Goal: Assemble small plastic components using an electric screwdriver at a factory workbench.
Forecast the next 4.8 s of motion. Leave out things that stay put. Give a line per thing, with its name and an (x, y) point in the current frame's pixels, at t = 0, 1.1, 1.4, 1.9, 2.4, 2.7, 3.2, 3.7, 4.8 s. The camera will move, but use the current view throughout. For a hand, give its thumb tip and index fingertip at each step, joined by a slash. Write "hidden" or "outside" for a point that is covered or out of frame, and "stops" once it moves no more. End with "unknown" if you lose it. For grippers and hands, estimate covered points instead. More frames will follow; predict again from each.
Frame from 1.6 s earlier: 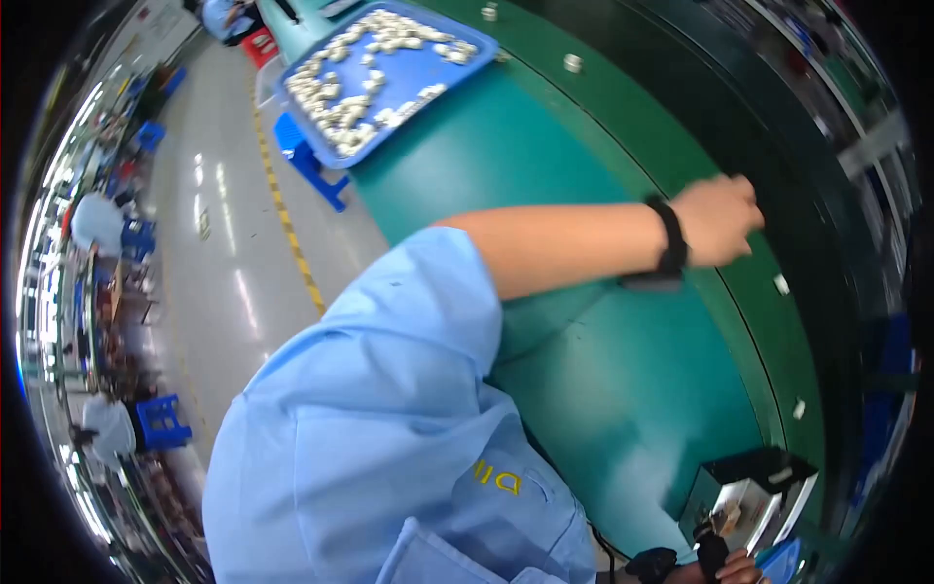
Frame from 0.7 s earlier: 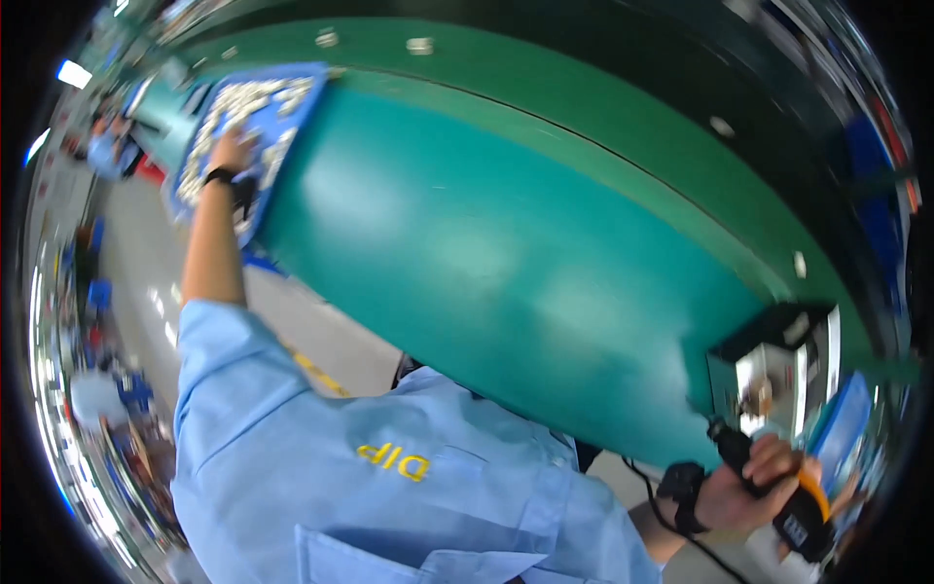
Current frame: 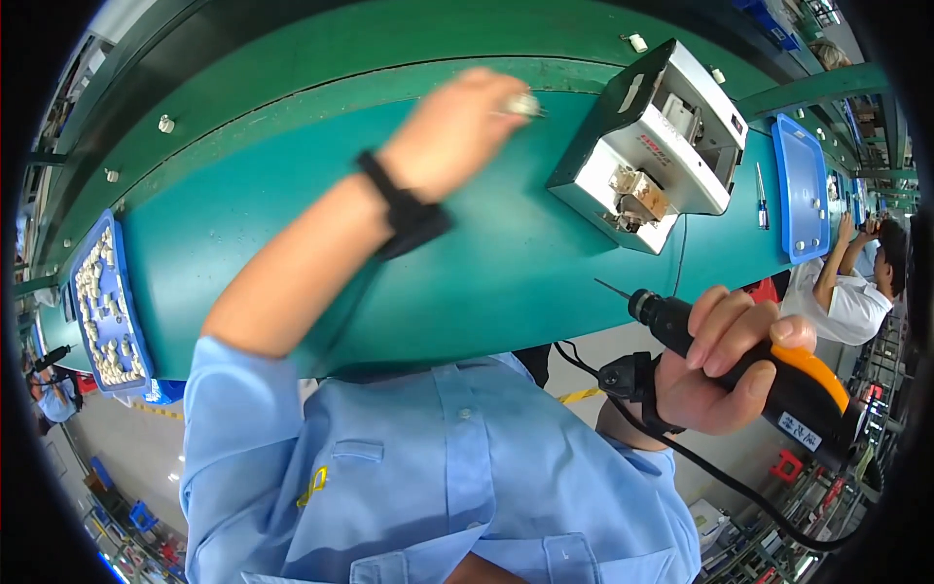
black and orange electric screwdriver: (752, 372) (731, 341) (770, 313) (776, 264) (759, 158) (664, 246) (593, 227) (566, 216) (743, 251)
small white lamp socket: (166, 124) (206, 96) (404, 179) (476, 233) (480, 241) (487, 239) (483, 241) (488, 239) (491, 243)
small white lamp socket: (521, 105) (538, 152) stops
pair of small white lamp sockets: (521, 105) (561, 130) stops
left hand: (513, 120)/(521, 91) (218, 95)/(202, 93) (405, 197)/(419, 171) (460, 252)/(479, 210) (481, 257)/(487, 236) (489, 254)/(495, 233) (489, 251)/(495, 230) (494, 252)/(498, 234) (473, 249)/(498, 238)
right hand: (764, 386)/(783, 327) (757, 344)/(760, 266) (829, 348)/(818, 250) (825, 247)/(811, 207) (796, 119)/(772, 103) (774, 218)/(729, 175) (636, 186)/(581, 143) (542, 188)/(524, 162) (776, 259)/(748, 234)

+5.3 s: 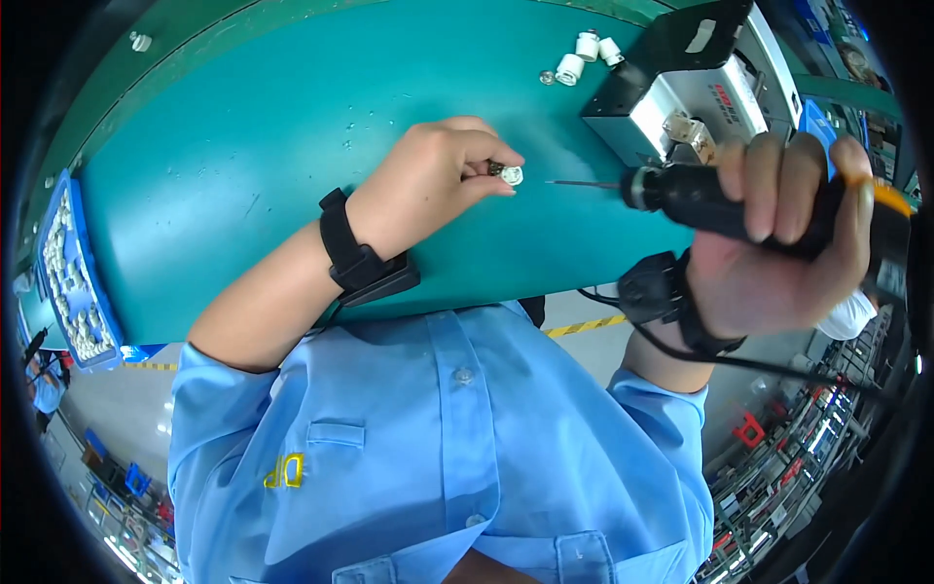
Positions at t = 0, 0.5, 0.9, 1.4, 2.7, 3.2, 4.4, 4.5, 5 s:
black and orange electric screwdriver: (766, 209) (696, 207) (709, 182) (807, 318) (831, 143) (761, 218) (832, 264) (831, 262) (824, 137)
small white lamp socket: (511, 175) (506, 176) (505, 168) outside outside hidden hidden hidden hidden
small white lamp socket: (140, 42) (140, 42) (140, 42) (140, 42) (527, 171) (523, 176) (536, 179) (536, 179) (528, 175)
left hand: (500, 188)/(511, 163) (506, 189)/(515, 166) (509, 179)/(516, 163) outside (490, 182)/(507, 162) (511, 179)/(529, 163) (504, 188)/(518, 169) stops
right hand: (865, 212)/(846, 154) (746, 171)/(687, 93) (718, 163)/(678, 72) (856, 346)/(856, 295) (868, 140)/(857, 116) (820, 193)/(786, 121) (878, 281)/(879, 230) (876, 275)/(875, 226) (867, 146)/(853, 129)

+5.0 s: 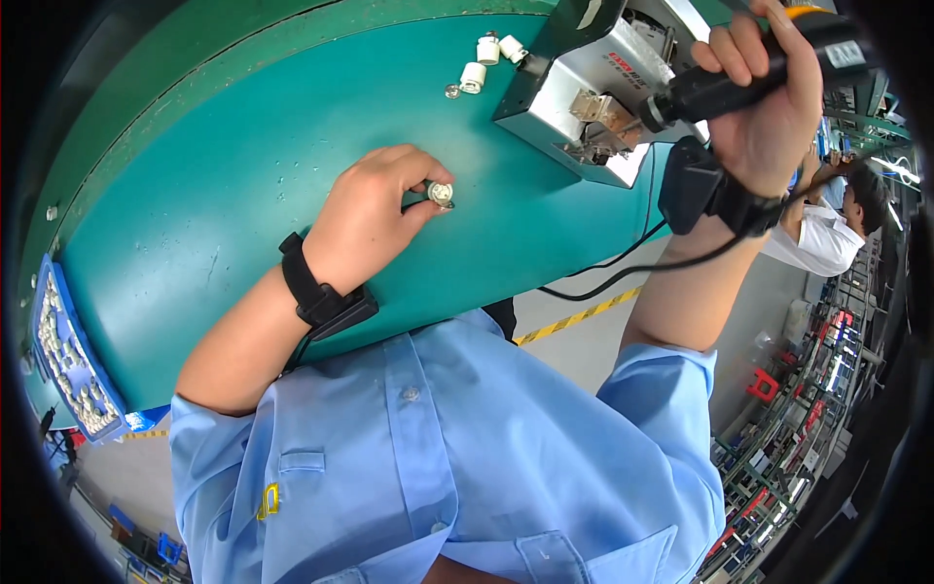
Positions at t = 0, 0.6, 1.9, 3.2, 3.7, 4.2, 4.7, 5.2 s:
black and orange electric screwdriver: (752, 73) (640, 173) (795, 235) (778, 238) (729, 136) (652, 181) (678, 164) (795, 220)
small white lamp socket: (439, 193) (459, 189) hidden hidden hidden hidden hidden hidden
small white lamp socket: (473, 77) (473, 77) (481, 78) (448, 182) (464, 183) (474, 184) (469, 184) (456, 184)
left hand: (436, 204)/(441, 185) (455, 201)/(455, 182) (477, 107)/(485, 87) (451, 197)/(467, 171) (468, 197)/(472, 173) (474, 201)/(475, 178) (474, 200)/(474, 177) (464, 204)/(466, 179)
right hand: (805, 69)/(782, 53) (665, 125)/(605, 73) (853, 245)/(845, 180) (833, 134)/(811, 93) (775, 84)/(740, 44) (663, 125)/(616, 75) (794, 157)/(762, 82) (845, 214)/(828, 159)

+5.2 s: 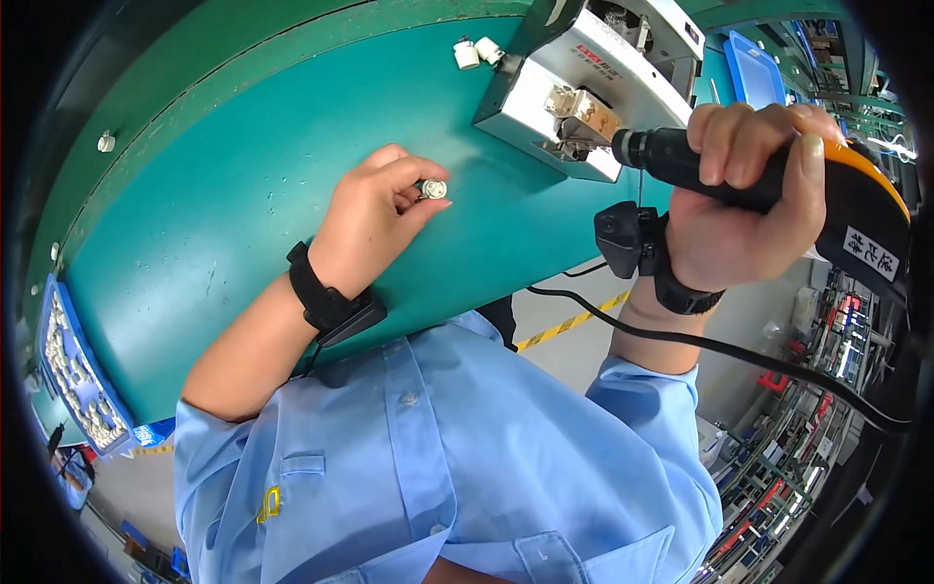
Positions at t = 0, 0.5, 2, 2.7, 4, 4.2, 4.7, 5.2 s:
black and orange electric screwdriver: (766, 178) (715, 44) (780, 261) (778, 188) (581, 145) (571, 156) (802, 233) (767, 196)
small white lamp socket: (433, 188) (433, 191) outside outside hidden hidden hidden hidden
small white lamp socket: (107, 142) (107, 142) (107, 142) (419, 189) (414, 199) (418, 196) (428, 197) (431, 192)
left hand: (441, 206)/(441, 181) (438, 200)/(443, 178) (247, 7)/outside (413, 208)/(419, 184) (449, 207)/(443, 186) (450, 203)/(444, 183) (438, 211)/(437, 191) (433, 210)/(432, 187)
right hand: (823, 164)/(792, 106) outside (845, 278)/(841, 220) (840, 183)/(824, 119) (573, 80)/(528, 33) (512, 85)/(491, 40) (877, 234)/(871, 167) (807, 183)/(796, 139)

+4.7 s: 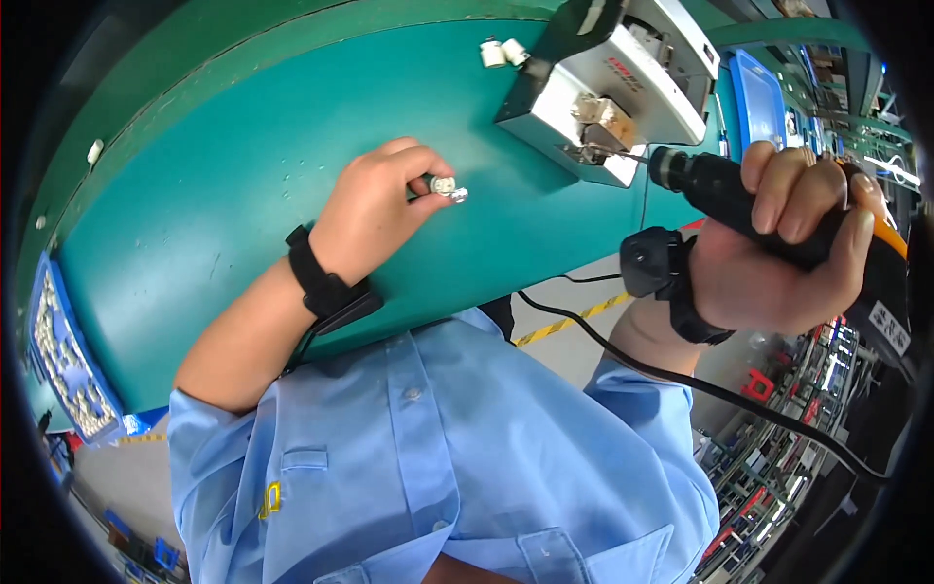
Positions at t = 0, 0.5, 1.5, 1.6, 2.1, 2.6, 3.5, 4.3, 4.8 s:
black and orange electric screwdriver: (788, 226) (758, 193) (679, 195) (683, 216) (697, 236) (631, 162) (661, 149) (810, 251) (779, 191)
small white lamp socket: (444, 185) (440, 184) (446, 173) (446, 173) (448, 175) (449, 177) (452, 165) outside hidden
small white lamp socket: (95, 150) (95, 150) (95, 150) (95, 150) (95, 150) (95, 150) hidden (230, 27) (413, 146)
left hand: (446, 202)/(448, 182) (442, 201)/(442, 179) (463, 214)/(473, 190) (463, 214)/(466, 195) (478, 221)/(461, 203) (465, 191)/(464, 159) (448, 161)/(452, 136) (233, 49)/(229, 35) (398, 174)/(414, 149)
right hand: (856, 228)/(849, 170) (793, 184)/(784, 145) (831, 207)/(794, 139) (843, 260)/(813, 175) (843, 366)/(853, 245) (717, 128)/(650, 43) (761, 187)/(716, 87) (856, 279)/(861, 216) (807, 192)/(804, 143)

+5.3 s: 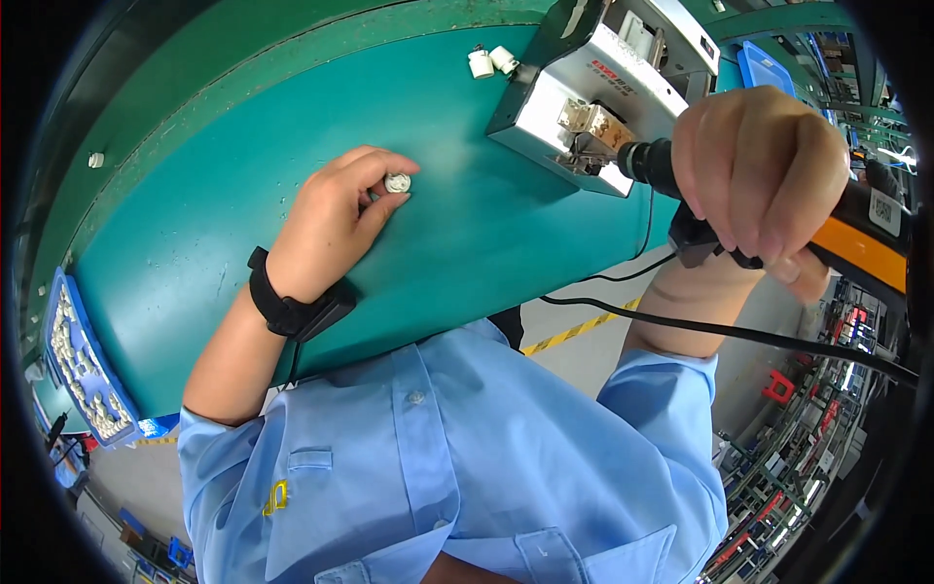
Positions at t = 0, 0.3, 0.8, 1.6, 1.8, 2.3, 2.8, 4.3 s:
black and orange electric screwdriver: (773, 201) (735, 66) (592, 186) (635, 213) (808, 263) (752, 214) (677, 144) (818, 281)
small white lamp socket: (397, 182) (407, 197) (422, 194) (427, 191) (422, 189) (424, 206) (441, 191) outside
small white lamp socket: (96, 161) (96, 161) (96, 161) (96, 161) (96, 161) (96, 161) (96, 161) (166, 68)
left hand: (402, 199)/(412, 174) (415, 208)/(424, 185) (435, 204)/(422, 179) (432, 206)/(429, 176) (431, 203)/(430, 169) (417, 208)/(426, 197) (422, 199)/(419, 192) (190, 55)/(169, 57)
right hand: (783, 290)/(776, 234) (767, 18)/outside (680, 146)/(592, 63) (711, 192)/(645, 89) (882, 294)/(882, 224) (808, 208)/(776, 177) (734, 75)/(690, 34) (879, 303)/(890, 230)

